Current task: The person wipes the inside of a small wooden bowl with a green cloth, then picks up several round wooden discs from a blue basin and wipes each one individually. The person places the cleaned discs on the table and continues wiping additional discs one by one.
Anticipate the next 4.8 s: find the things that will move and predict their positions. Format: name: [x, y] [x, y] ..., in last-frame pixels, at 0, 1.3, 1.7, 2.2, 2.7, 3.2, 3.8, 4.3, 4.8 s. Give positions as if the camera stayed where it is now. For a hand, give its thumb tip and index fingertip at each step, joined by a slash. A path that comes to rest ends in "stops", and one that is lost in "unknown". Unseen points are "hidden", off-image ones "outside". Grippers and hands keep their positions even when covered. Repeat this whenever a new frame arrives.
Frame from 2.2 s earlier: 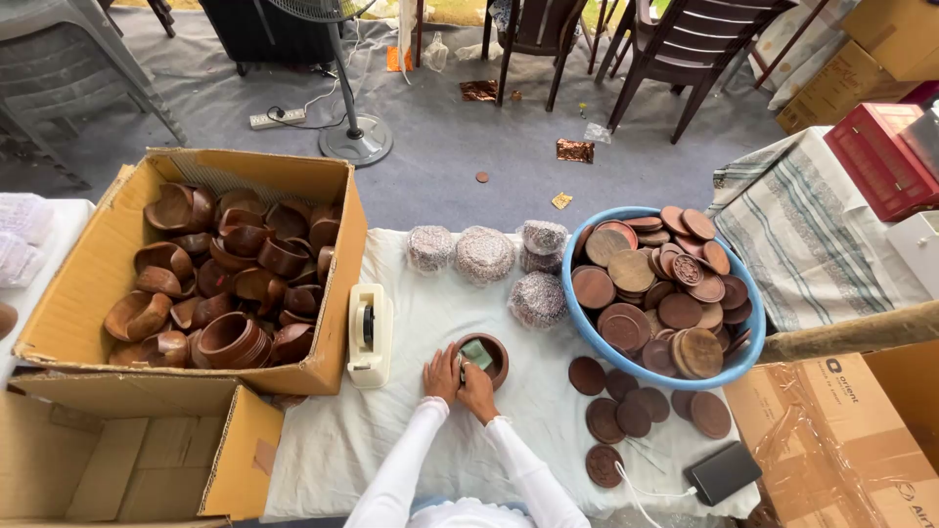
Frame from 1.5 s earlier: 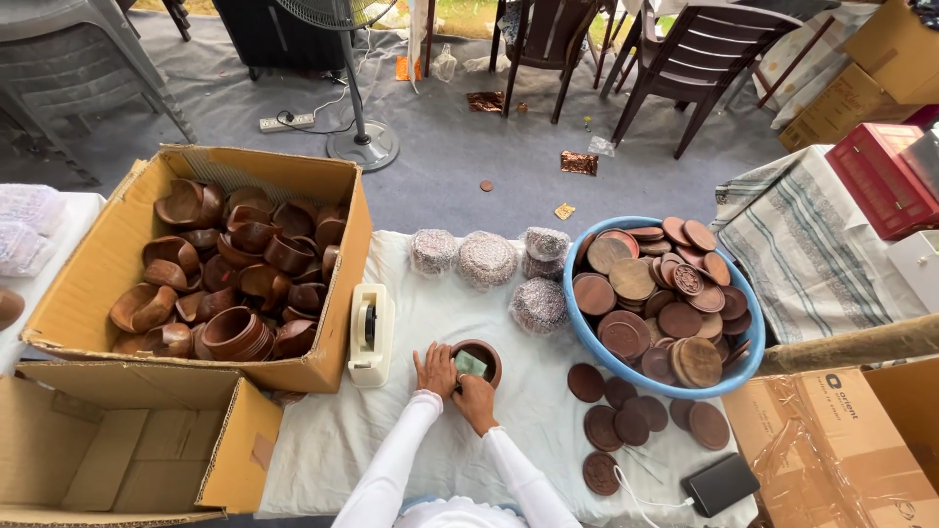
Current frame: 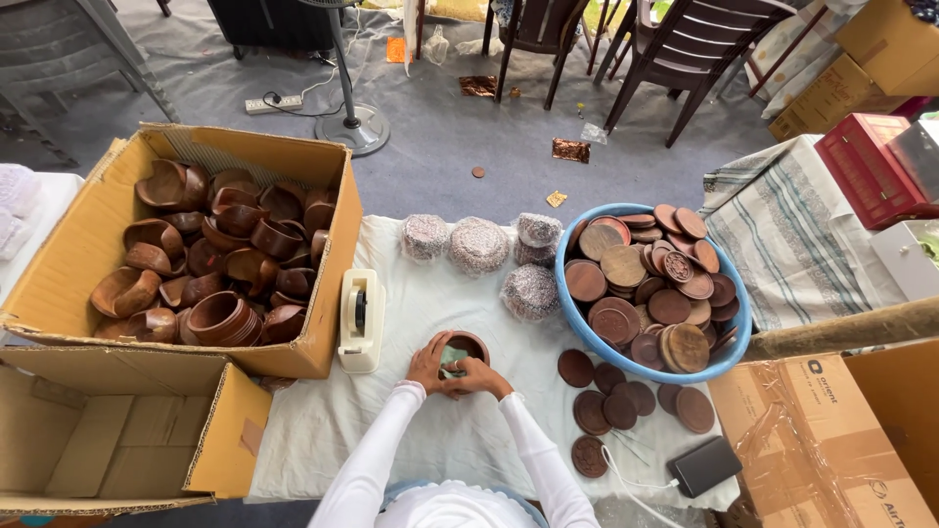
green cloth: [453, 356] [453, 350] [447, 363] [452, 365] [467, 368] [569, 362] [577, 357] stops
tan wooden disc: [622, 265] [622, 265] [622, 265] [622, 265] [622, 265] [622, 265] [622, 265] [632, 266] [516, 329]
left hand: [460, 394]/[451, 330] [464, 396]/[443, 331] [465, 399]/[443, 332] [465, 396]/[441, 334] [461, 392]/[443, 332] [465, 399]/[446, 333] [467, 378]/[437, 335] [469, 381]/[444, 335] [455, 381]/[438, 346]
right hand: [448, 387]/[446, 372] [457, 364]/[451, 348] [454, 378]/[456, 364] [456, 350]/[462, 351] [464, 352]/[469, 364] [574, 370]/[604, 377] [629, 281]/[638, 255] [629, 283]/[640, 261] [533, 332]/[538, 322]

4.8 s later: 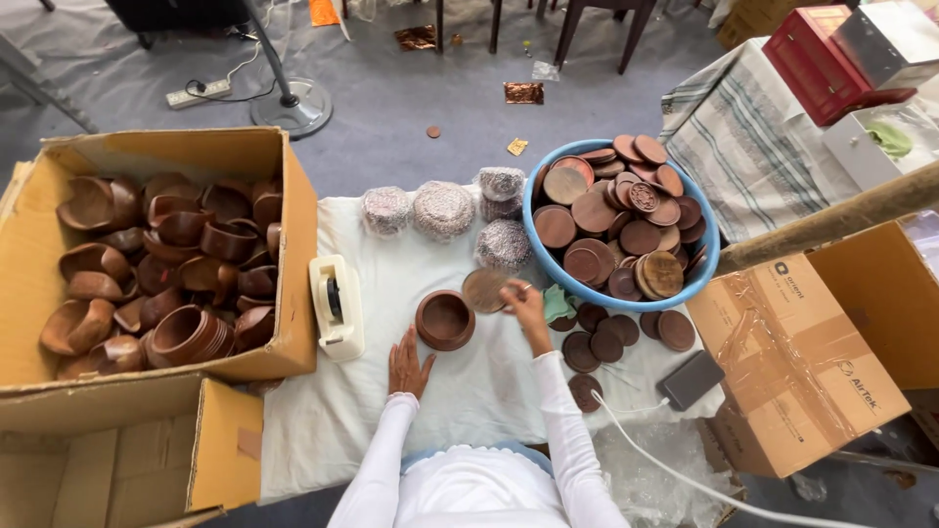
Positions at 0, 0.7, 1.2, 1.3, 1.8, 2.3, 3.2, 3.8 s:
tan wooden disc: [486, 290] [446, 318] stops
tan wooden disc: [565, 183] [565, 183] [565, 183] [565, 183] [564, 189] [515, 246] [443, 322] [585, 252]
right hand: [502, 290]/[506, 280] [459, 316]/[480, 297] [544, 199]/[545, 195] [547, 197]/[558, 183] [544, 198]/[572, 190] [536, 238]/[534, 241] [436, 352]/[448, 306] [583, 262]/[585, 248]

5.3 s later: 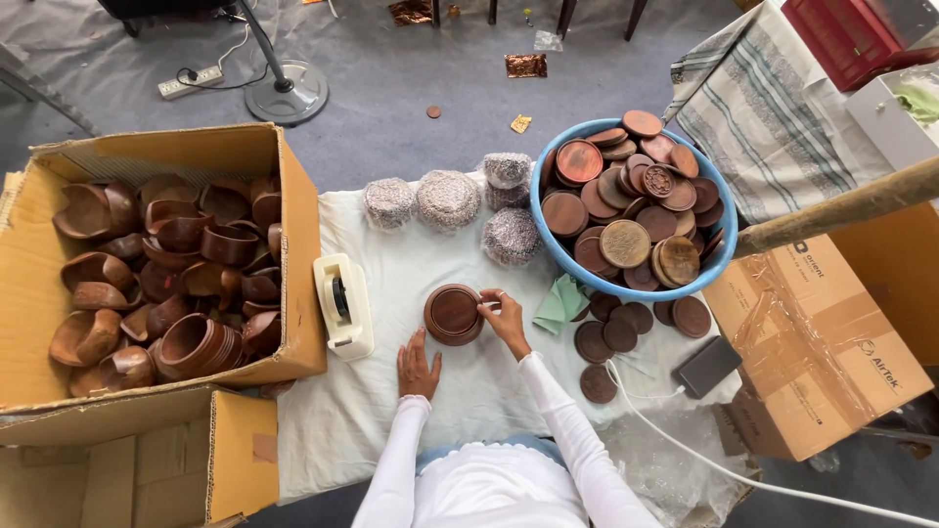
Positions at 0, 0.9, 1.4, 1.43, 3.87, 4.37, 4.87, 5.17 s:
brown wooden disc: hidden hidden hidden hidden hidden [581, 189] [486, 293] [465, 312]
right hand: [478, 305]/[482, 290] [562, 182]/[580, 161] [578, 180]/[586, 175] [575, 183]/[583, 172] [589, 155]/[579, 143] [592, 184]/[606, 177] [493, 279]/[497, 276] [467, 302]/[478, 292]

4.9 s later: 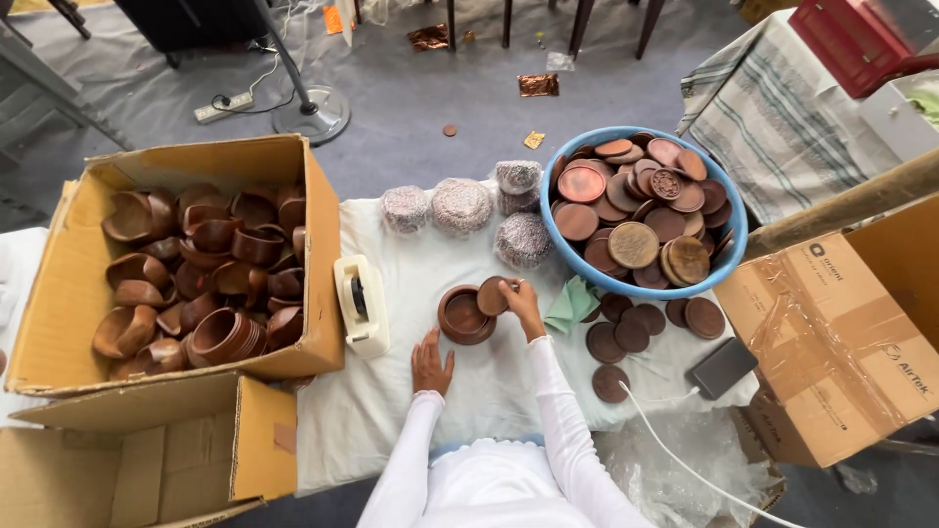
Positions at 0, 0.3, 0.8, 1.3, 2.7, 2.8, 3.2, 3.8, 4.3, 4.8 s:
brown wooden disc: [494, 295] [473, 313] [465, 314] stops
tan wooden disc with dark rim: [688, 260] [688, 260] [688, 260] [681, 258] [631, 233] [632, 229] [490, 299] [462, 310] [710, 232] [710, 232]
right hand: [501, 280]/[505, 278] [475, 302]/[486, 293] [503, 294]/[506, 289] [661, 246]/[672, 238] [622, 252]/[645, 227] [625, 241]/[636, 228] [498, 293]/[504, 285] [458, 342]/[464, 307] [591, 268]/[590, 257] [630, 253]/[644, 246]

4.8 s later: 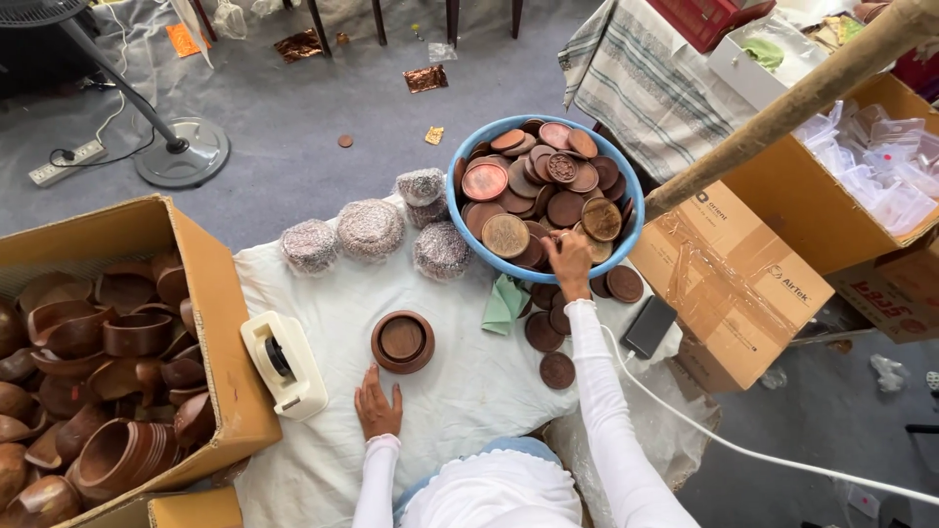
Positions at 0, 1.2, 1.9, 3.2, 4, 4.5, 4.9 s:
light brown carved wooden disc: hidden hidden hidden [552, 216] [399, 339] [401, 339] [447, 324]
purplish wooden disc: hidden [554, 215] [552, 241] stops
left hand: [395, 385]/[374, 364] [397, 381]/[377, 361] [396, 375]/[376, 354] [397, 380]/[377, 360] [397, 387]/[372, 372] [420, 362]/[365, 343] [429, 356]/[382, 325]
right hand: [544, 240]/[555, 231] [554, 235]/[556, 217] [519, 211]/[515, 166] [577, 205]/[563, 205] [417, 317]/[419, 301] [425, 313]/[421, 304] [467, 312]/[459, 309]

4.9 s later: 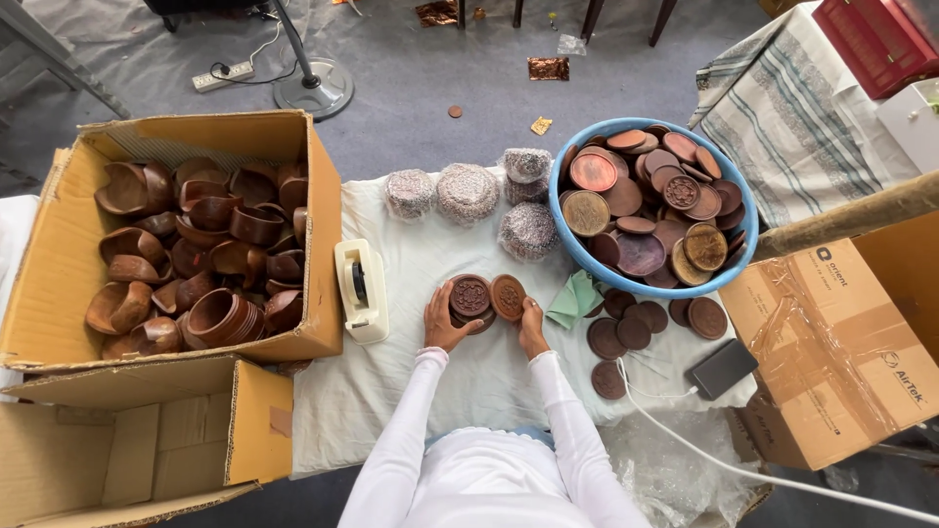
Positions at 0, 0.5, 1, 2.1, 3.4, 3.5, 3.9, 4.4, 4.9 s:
light brown carved wooden disc: [508, 298] [508, 328] [503, 333] [503, 333] [743, 177] [756, 125] stops
dark carved wooden disc: [468, 296] [473, 303] [462, 300] [510, 275] hidden hidden hidden hidden hidden
left hand: [483, 321]/[448, 279] [486, 325]/[463, 290] [440, 315]/[437, 298] [484, 324]/[476, 293] [487, 327]/[482, 288] stops
right hand: [527, 295]/[519, 290] [521, 292]/[504, 302] [488, 298]/[495, 312] [517, 281]/[524, 276] [698, 233]/[714, 235] [696, 228]/[718, 229] [632, 231]/[646, 217] [648, 224]/[687, 223] [670, 221]/[695, 225]

